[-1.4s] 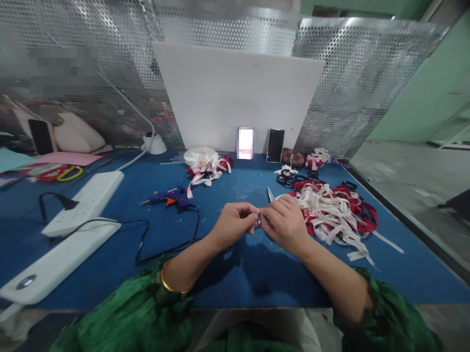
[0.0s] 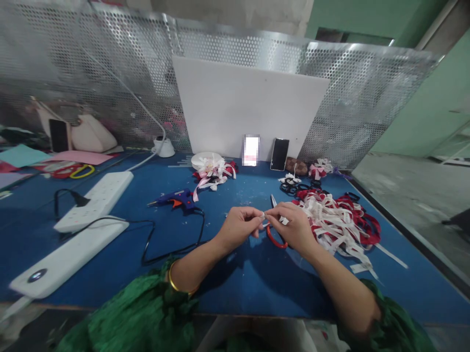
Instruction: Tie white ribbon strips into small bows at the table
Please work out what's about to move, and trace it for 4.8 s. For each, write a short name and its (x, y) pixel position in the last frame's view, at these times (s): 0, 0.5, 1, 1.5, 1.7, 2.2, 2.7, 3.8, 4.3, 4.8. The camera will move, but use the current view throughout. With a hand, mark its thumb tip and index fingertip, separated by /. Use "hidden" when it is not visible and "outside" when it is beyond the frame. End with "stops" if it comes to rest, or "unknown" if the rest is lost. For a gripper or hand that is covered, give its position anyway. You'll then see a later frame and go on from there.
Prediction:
white ribbon strip: (264, 217) (266, 219) (265, 215) (262, 216) (263, 218) (262, 217) (264, 220) (264, 207) (262, 217) (261, 214)
left hand: (267, 219)/(267, 224) (270, 220)/(269, 225) (267, 218)/(267, 221) (267, 222)/(264, 230) (267, 223)/(264, 231) (264, 223)/(264, 230) (267, 224)/(267, 230) (267, 217)/(267, 202) (266, 213)/(266, 222) (265, 214)/(265, 222)

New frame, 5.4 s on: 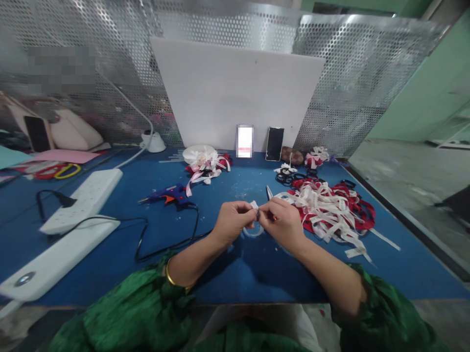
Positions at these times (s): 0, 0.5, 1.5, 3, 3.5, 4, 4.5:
right hand: (264, 211)/(260, 217) (267, 203)/(262, 207) (262, 208)/(259, 209) (259, 213)/(261, 218) (265, 208)/(263, 212) (262, 208)/(259, 210) (265, 207)/(265, 212)

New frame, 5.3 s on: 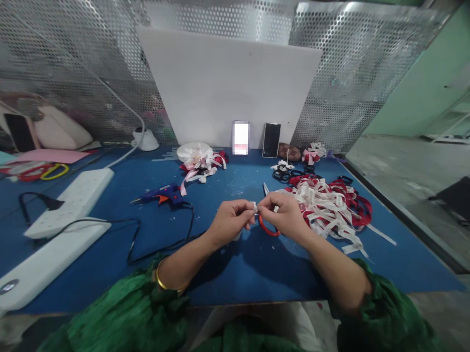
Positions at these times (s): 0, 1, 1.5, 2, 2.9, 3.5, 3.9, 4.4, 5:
left hand: (257, 212)/(256, 219) (253, 204)/(256, 205) (256, 213)/(257, 215) (253, 209)/(257, 211) (257, 212)/(259, 214) (255, 217)/(256, 222) stops
right hand: (263, 208)/(262, 213) (261, 203)/(258, 199) (258, 209)/(257, 212) (258, 206)/(254, 203) (263, 202)/(259, 207) (259, 209)/(258, 214) stops

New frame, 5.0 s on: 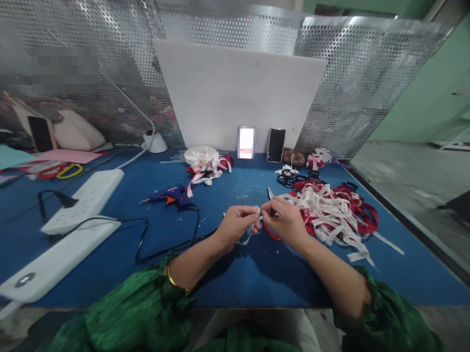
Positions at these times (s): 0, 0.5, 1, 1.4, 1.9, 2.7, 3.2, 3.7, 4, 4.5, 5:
white ribbon strip: (258, 214) (257, 211) (252, 203) (256, 202) (264, 211) (255, 218) (257, 215) (266, 211) (260, 224) (266, 218) (274, 203)
left hand: (262, 219)/(263, 224) (262, 218)/(261, 223) (252, 208)/(259, 199) (259, 212)/(263, 195) (267, 218)/(268, 217) (263, 212)/(260, 219) (263, 211)/(257, 215) (270, 222)/(263, 228) (272, 221)/(271, 214) (274, 226)/(271, 237) (267, 218)/(267, 231)
right hand: (267, 212)/(264, 216) (265, 210)/(262, 213) (274, 200)/(278, 213) (262, 206)/(262, 212) (263, 204)/(267, 212) (261, 208)/(265, 214) (262, 206)/(272, 213) (274, 196)/(279, 206) (269, 201)/(273, 209) (266, 203)/(262, 205) (294, 183)/(290, 184)

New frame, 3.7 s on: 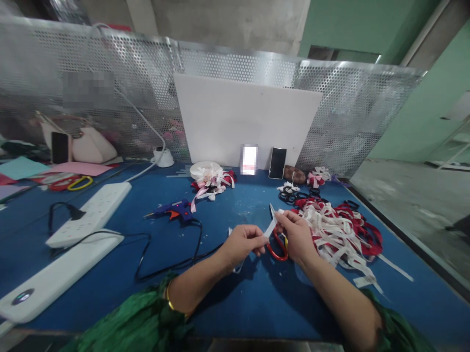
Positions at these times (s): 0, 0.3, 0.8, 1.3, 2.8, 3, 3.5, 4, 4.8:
white ribbon strip: (269, 229) (263, 242) (270, 236) (277, 221) (288, 193) (282, 192) (260, 202) (253, 206) (257, 208)
left hand: (274, 240)/(266, 247) (275, 239)/(274, 232) (277, 245)/(275, 257) (271, 236)/(271, 250) (257, 208)/(259, 215) (256, 207)/(257, 215) (256, 207)/(257, 213) (255, 207)/(256, 212) (252, 203)/(251, 199)
right hand: (277, 214)/(281, 224) (273, 218)/(276, 227) (270, 221)/(265, 222) (296, 201)/(292, 202) (345, 164)/(343, 164) (340, 163)/(356, 155) (271, 199)/(259, 192) (261, 202)/(255, 202) (263, 206)/(266, 211)

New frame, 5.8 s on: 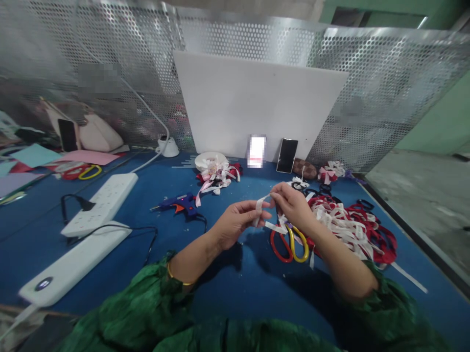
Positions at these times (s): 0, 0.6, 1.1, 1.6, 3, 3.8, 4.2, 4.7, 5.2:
white ribbon strip: (261, 203) (247, 188) (247, 191) (266, 207) (249, 191) (255, 197) (261, 201) (264, 203) (260, 216)
left hand: (264, 212)/(268, 207) (252, 196)/(243, 174) (250, 194)/(236, 170) (256, 216)/(262, 192) (251, 198)/(244, 170) (255, 208)/(253, 182) (257, 210)/(254, 184) (258, 216)/(261, 191) (256, 222)/(263, 198)
right hand: (273, 195)/(271, 197) (262, 202)/(262, 203) (261, 205)/(262, 203) (268, 205)/(259, 199) (257, 208)/(262, 206) (263, 202)/(261, 204) (269, 202)/(264, 198) (272, 198)/(270, 198) (264, 211)/(256, 211)

